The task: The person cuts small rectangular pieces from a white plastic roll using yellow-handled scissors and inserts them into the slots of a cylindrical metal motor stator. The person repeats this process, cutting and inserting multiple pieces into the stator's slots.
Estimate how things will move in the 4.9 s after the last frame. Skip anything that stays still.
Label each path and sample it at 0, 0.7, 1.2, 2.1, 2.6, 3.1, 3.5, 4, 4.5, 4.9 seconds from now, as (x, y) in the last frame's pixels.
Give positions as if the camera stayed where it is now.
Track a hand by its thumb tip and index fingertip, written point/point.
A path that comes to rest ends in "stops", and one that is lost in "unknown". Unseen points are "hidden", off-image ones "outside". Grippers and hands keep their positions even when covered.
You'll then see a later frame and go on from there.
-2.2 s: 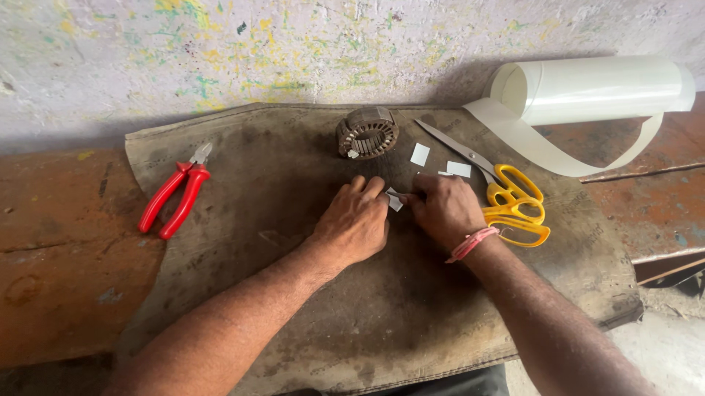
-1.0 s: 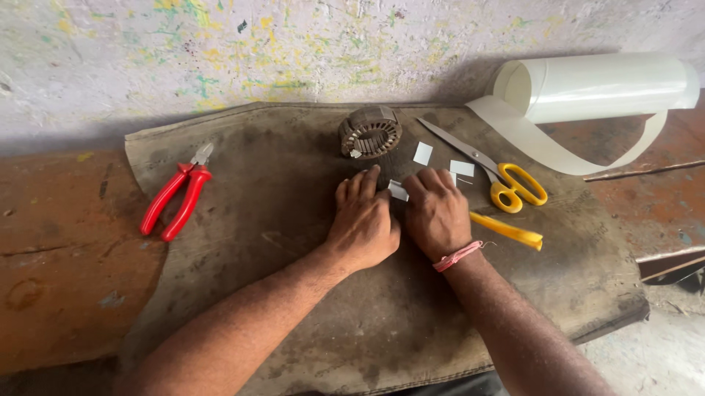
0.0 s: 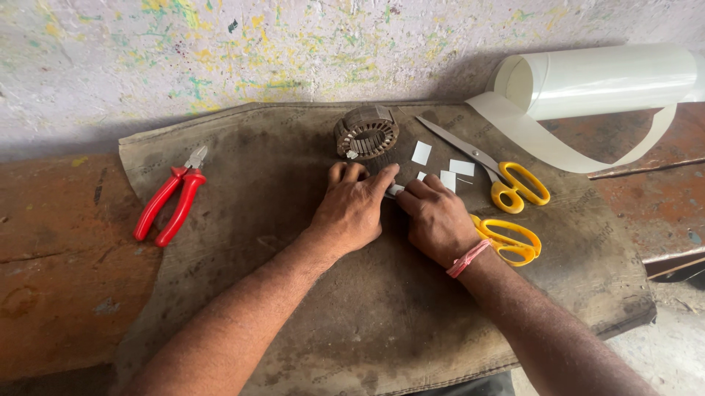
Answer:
smaller yellow-handled scissors: (477, 224) (481, 226) (501, 226) stops
larger yellow-handled scissors: (490, 165) (490, 165) (490, 165) (490, 165) (492, 162) (437, 153) (412, 152) (395, 157) (399, 159) (401, 160)
small white plastic piece: (395, 190) (395, 191) (391, 185) (382, 181) (377, 179) (382, 96) (387, 84) (378, 85) stops
left hand: (371, 203)/(392, 164) (383, 190)/(391, 171) (372, 187)/(385, 167) (379, 169)/(378, 169) (373, 174)/(378, 164) (384, 104)/(387, 90) (388, 88)/(387, 79) (383, 91)/(381, 82) stops
right hand: (413, 219)/(400, 203) (415, 219)/(400, 207) (413, 199)/(418, 192) (431, 180)/(439, 149) (508, 193)/(510, 170) (449, 207)/(443, 157) (433, 213)/(411, 168) (420, 222)/(407, 172) stops

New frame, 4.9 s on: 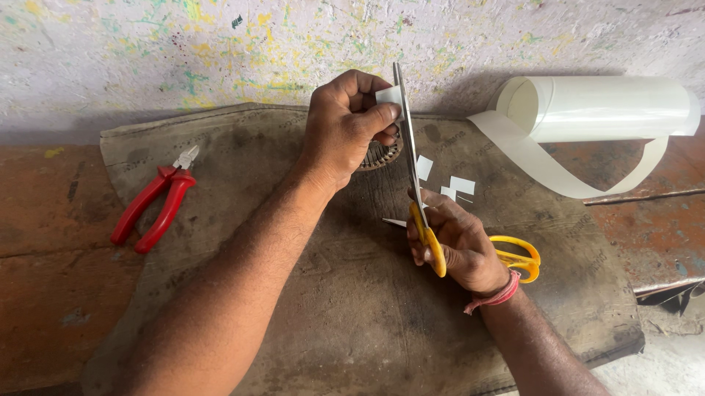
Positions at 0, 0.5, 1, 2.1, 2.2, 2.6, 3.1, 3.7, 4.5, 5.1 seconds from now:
larger yellow-handled scissors: (414, 185) (415, 186) (423, 189) (502, 178) (498, 187) (493, 183) stops
small white plastic piece: (388, 99) (387, 101) (397, 113) (400, 130) (401, 128) (413, 144) (401, 145) (397, 147) (408, 154) (403, 154)
left hand: (393, 106)/(392, 96) (393, 108)/(389, 97) (400, 121)/(398, 110) (408, 130)/(406, 126) (398, 137)/(402, 119) (401, 140)/(405, 118) (387, 139)/(390, 136) (384, 148)/(383, 151) (395, 147)/(394, 145) (390, 144)/(393, 145)
right hand: (424, 250)/(412, 195) (424, 250)/(415, 197) (431, 251)/(420, 200) (502, 204)/(513, 194) (507, 206)/(510, 200) (419, 175)/(436, 130) (398, 156)/(405, 131) (397, 164)/(397, 149) (419, 161)/(421, 159) (398, 163)/(404, 138)

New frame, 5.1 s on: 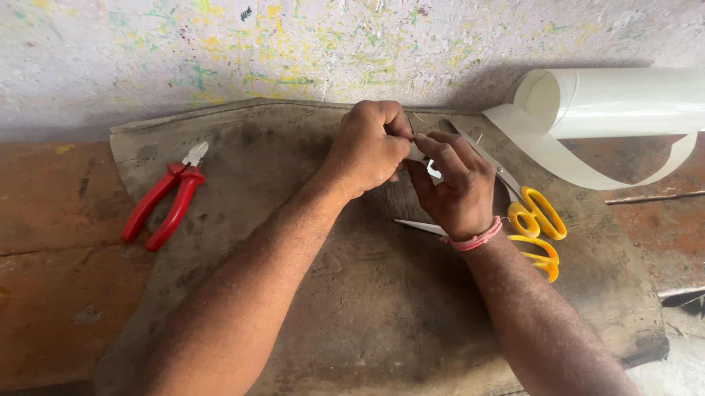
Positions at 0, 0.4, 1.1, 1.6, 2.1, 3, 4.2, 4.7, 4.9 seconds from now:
cylindrical metal motor stator: hidden hidden (383, 147) (378, 149) (389, 151) (398, 145) stops
small white plastic piece: (415, 152) (405, 153) (389, 180) (395, 168) (392, 168) hidden (397, 169) stops
left hand: (401, 142)/(404, 143) (392, 148)/(395, 151) (398, 130)/(375, 110) (383, 104)/(368, 118) (408, 118)/(388, 128) (414, 121)/(393, 131) stops
right hand: (410, 161)/(417, 135) (406, 165)/(407, 149) (388, 189)/(393, 176) (397, 175)/(403, 166) (396, 171)/(400, 166) (392, 173)/(393, 169) (397, 185)/(408, 164) (401, 175)/(411, 173) (398, 173)/(407, 171)

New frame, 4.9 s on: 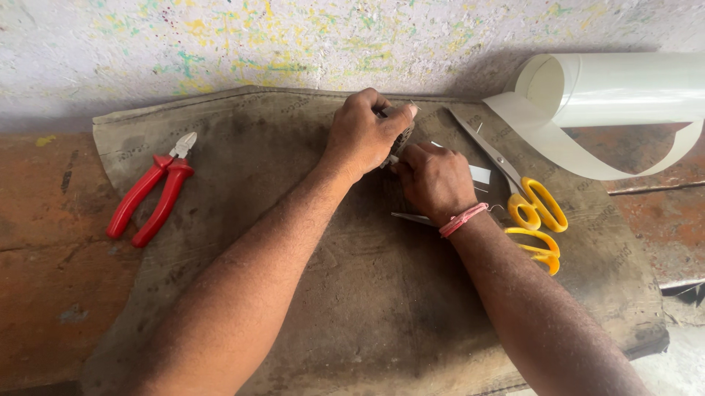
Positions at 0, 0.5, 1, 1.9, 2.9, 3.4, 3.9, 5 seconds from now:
left hand: (415, 110)/(390, 118) (413, 110)/(390, 120) (412, 112)/(389, 122) (410, 111)/(388, 146) (405, 102)/(365, 147) (407, 105)/(381, 116) (408, 104)/(372, 143) (406, 104)/(389, 128)
right hand: (396, 166)/(405, 164) (400, 161)/(409, 153) (397, 158)/(419, 151) (394, 159)/(412, 122) (394, 163)/(409, 110) stops

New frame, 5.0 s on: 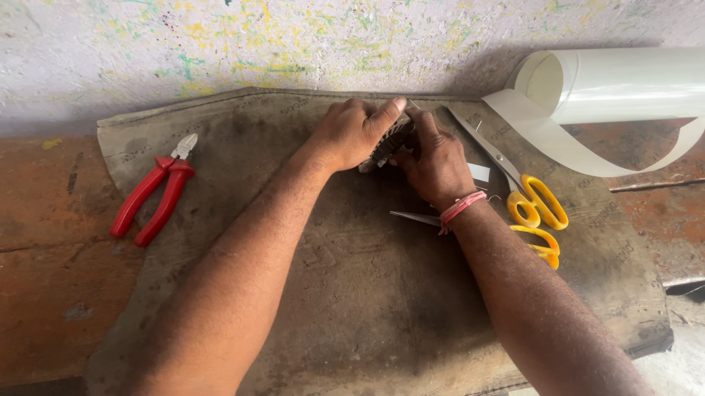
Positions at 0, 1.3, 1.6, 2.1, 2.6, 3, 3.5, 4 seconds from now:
cylindrical metal motor stator: (389, 139) (389, 140) (388, 139) (382, 131) (375, 128) (380, 127) (384, 128) (377, 133)
small white plastic piece: hidden hidden hidden (432, 151) (432, 152) (433, 153) (428, 161) (403, 195)
left hand: (402, 101)/(387, 125) (399, 101)/(385, 120) (399, 101)/(384, 119) (379, 160)/(373, 107) (379, 133)/(377, 98) (380, 133)/(376, 106) (382, 130)/(380, 95) (393, 96)/(381, 55)
right hand: (393, 157)/(406, 109) (396, 157)/(410, 122) (398, 159)/(410, 127) (460, 138)/(458, 125) (431, 164)/(438, 144) (431, 166)/(429, 139) (432, 148)/(439, 140) (409, 191)/(407, 182)

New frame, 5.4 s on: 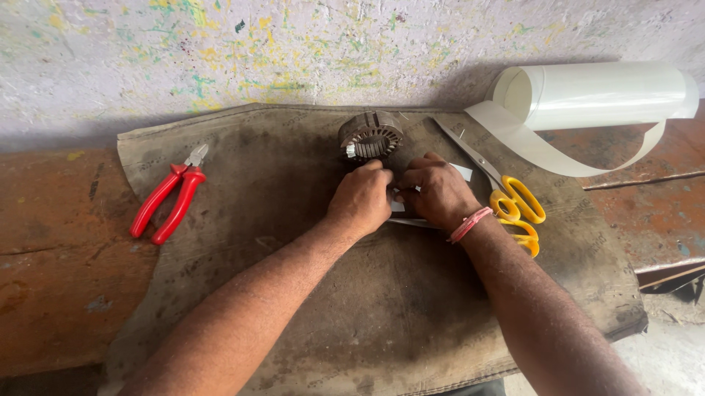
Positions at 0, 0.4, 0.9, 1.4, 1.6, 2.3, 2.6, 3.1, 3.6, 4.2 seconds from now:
smaller yellow-handled scissors: (501, 231) (501, 231) (501, 231) (514, 227) (438, 225) (489, 226) (491, 225) (495, 208) (489, 211) (495, 203)
left hand: (383, 193)/(386, 187) (382, 196)/(385, 192) (382, 198)/(386, 198) (380, 202)/(385, 193) (392, 207)/(387, 193) (380, 190)/(377, 184) (381, 214)/(375, 219) (384, 217)/(380, 214) (382, 216)/(377, 216) (378, 221)/(374, 215)
right hand: (401, 197)/(400, 189) (399, 199)/(404, 191) (402, 205)/(403, 195) (427, 227)/(421, 216) (431, 232)/(421, 217) (407, 194)/(422, 187) (406, 194)/(424, 188) (404, 194)/(418, 187) (405, 190)/(419, 186) (425, 185)/(417, 174)

